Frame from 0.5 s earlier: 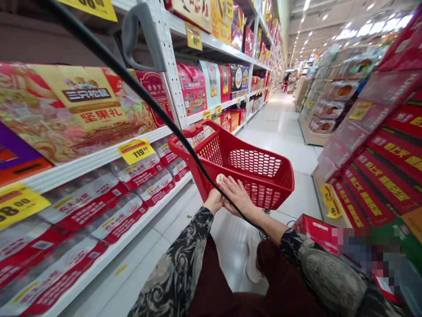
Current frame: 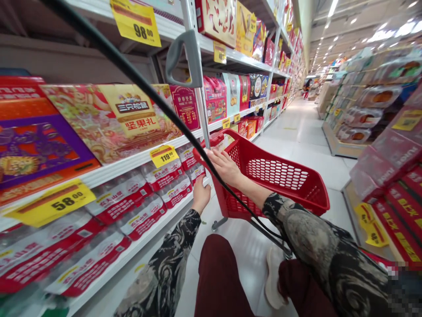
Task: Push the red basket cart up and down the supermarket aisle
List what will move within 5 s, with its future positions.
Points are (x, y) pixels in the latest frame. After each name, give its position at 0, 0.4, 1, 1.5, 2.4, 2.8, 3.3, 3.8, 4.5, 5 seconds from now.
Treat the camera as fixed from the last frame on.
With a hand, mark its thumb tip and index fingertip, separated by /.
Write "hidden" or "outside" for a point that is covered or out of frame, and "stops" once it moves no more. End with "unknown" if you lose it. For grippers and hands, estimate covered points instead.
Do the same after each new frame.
crumpled white cloth: (210, 152) hidden hidden hidden (247, 192) (263, 199) (281, 198) (298, 201) (295, 213) (273, 203)
left hand: (209, 185)/(207, 173) (209, 171)/(204, 152) (210, 202)/(207, 183) (218, 207)/(216, 187) (244, 218)/(245, 197) (259, 221)/(260, 201) (271, 224)/(272, 203) (286, 229)/(288, 205) (288, 232)/(290, 211) (261, 220)/(261, 200)
right hand: (214, 167)/(206, 159) (202, 141)/(191, 132) (214, 188)/(207, 184) (224, 189)/(214, 183) (253, 205)/(245, 198) (271, 213)/(262, 205) (288, 214)/(279, 205) (305, 219)/(294, 209) (301, 228)/(290, 219) (280, 219)/(271, 211)

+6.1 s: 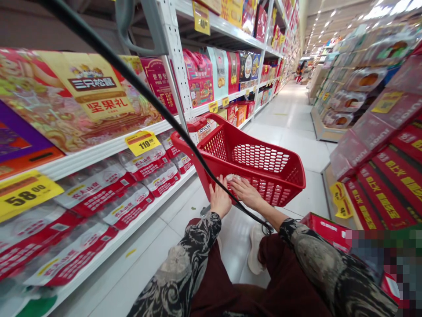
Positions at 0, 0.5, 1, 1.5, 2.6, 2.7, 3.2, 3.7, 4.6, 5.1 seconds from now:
red basket shopping cart: (237, 163) (240, 165) (239, 163) (240, 166) (238, 163) (237, 162) (238, 161) (234, 163) (237, 169) (242, 177)
crumpled white cloth: (231, 179) (223, 166) (207, 157) (189, 153) (246, 162) (259, 164) (285, 172) (280, 172) (279, 172) (280, 180)
left hand: (226, 196)/(224, 179) (216, 189)/(212, 172) (205, 183)/(201, 168) (196, 185)/(191, 168) (217, 177)/(219, 158) (223, 177)/(227, 159) (239, 182)/(243, 167) (243, 181)/(246, 166) (235, 184)/(237, 167) (235, 196)/(240, 177)
right hand: (237, 192)/(229, 187) (227, 180)/(219, 175) (212, 173)/(204, 166) (196, 170)/(187, 163) (249, 174)/(242, 164) (259, 178)/(253, 166) (286, 187)/(279, 174) (280, 182)/(278, 171) (284, 182)/(280, 169) (281, 189)/(280, 177)

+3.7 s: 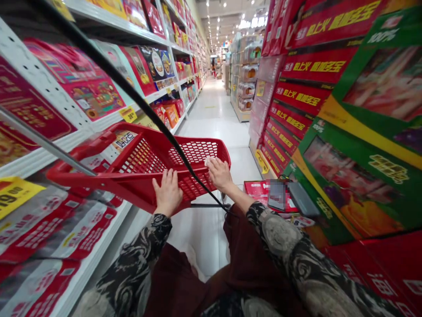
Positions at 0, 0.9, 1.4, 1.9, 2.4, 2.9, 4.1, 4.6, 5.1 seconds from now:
red basket shopping cart: (162, 172) (166, 178) (174, 183) (177, 182) (177, 183) (178, 185) (167, 189) stops
crumpled white cloth: (208, 162) (207, 163) (209, 170) (212, 169) (202, 171) (182, 177) (164, 182) (164, 185) (172, 190)
left hand: (178, 186)/(177, 170) (167, 194)/(164, 176) (170, 207)/(169, 185) (150, 206)/(150, 185) (141, 211)/(141, 186) (134, 215)/(131, 188) (171, 194)/(171, 175) (163, 191)/(161, 177) (169, 194)/(169, 180)
right hand: (210, 171)/(207, 162) (213, 170)/(207, 160) (212, 177)/(208, 167) (218, 176)/(211, 167) (207, 177)/(201, 168) (188, 183)/(180, 173) unknown

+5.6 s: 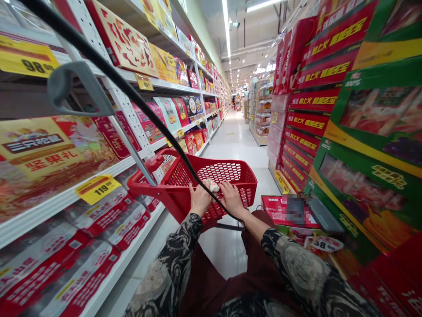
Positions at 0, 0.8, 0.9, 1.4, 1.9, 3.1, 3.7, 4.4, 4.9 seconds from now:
red basket shopping cart: (201, 187) (198, 187) (198, 187) (198, 188) (197, 187) (204, 187) (206, 182) (212, 183) (212, 184)
crumpled white cloth: (212, 187) (239, 185) (239, 185) (248, 183) (231, 185) (224, 182) (192, 183) (176, 153) (175, 166)
left hand: (211, 191)/(212, 182) (204, 201)/(206, 186) (205, 202)/(207, 187) (205, 203)/(207, 187) (197, 199)/(196, 185) (199, 201)/(200, 185) (180, 195)/(179, 180) (189, 193)/(188, 178) (181, 197)/(178, 180)
right hand: (224, 198)/(219, 185) (239, 188)/(236, 181) (240, 188)/(237, 181) (248, 187)/(245, 179) (233, 191)/(229, 182) (227, 183)/(221, 180) (198, 184)/(188, 180) (177, 167)/(169, 166) (181, 174)/(171, 174)

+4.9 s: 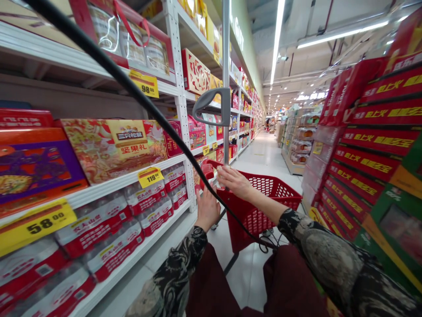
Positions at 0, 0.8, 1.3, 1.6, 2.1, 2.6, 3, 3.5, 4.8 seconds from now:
crumpled white cloth: (220, 174) (230, 204) (230, 213) (228, 197) (228, 198) (230, 210) (227, 209) (230, 194) (242, 194)
left hand: (217, 203)/(217, 186) (220, 212)/(217, 201) (219, 224)/(221, 206) (218, 223)/(219, 204) (217, 226)/(218, 205) (216, 229)/(216, 208) (217, 228)/(218, 208) (220, 226)/(222, 205) (215, 196)/(216, 188)
right hand: (223, 182)/(215, 180) (235, 210)/(227, 201) (233, 223)/(224, 216) (230, 209)/(222, 200) (230, 212)/(223, 202) (231, 221)/(222, 213) (227, 221)/(220, 214) (232, 204)/(224, 195) (247, 201)/(240, 188)

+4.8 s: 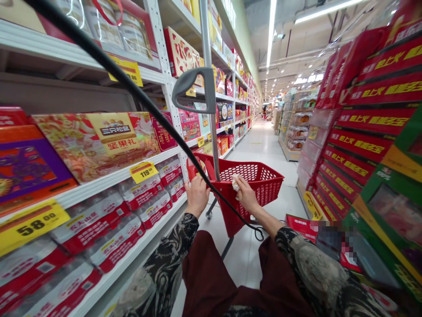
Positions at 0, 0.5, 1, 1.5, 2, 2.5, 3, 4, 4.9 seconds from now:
red basket shopping cart: (237, 186) (237, 183) (242, 185) (243, 185) (244, 184) (245, 182) (249, 185) stops
crumpled white cloth: (236, 183) (234, 183) (234, 180) (250, 178) (248, 179) (250, 177) (263, 175) (244, 173) (275, 171)
left hand: (208, 187)/(208, 179) (218, 187)/(214, 174) (224, 183)/(220, 177) (237, 185)/(231, 170) (246, 183)/(243, 174) (236, 180)/(229, 169) (241, 187)/(240, 173) (234, 188)/(230, 171) unknown
right hand: (241, 189)/(234, 177) (239, 189)/(230, 179) (233, 186)/(226, 179) (250, 174)/(245, 168) (252, 180)/(248, 171) (254, 181)/(250, 172) (266, 178)/(259, 170) (249, 178)/(242, 169) (280, 179)/(272, 168)

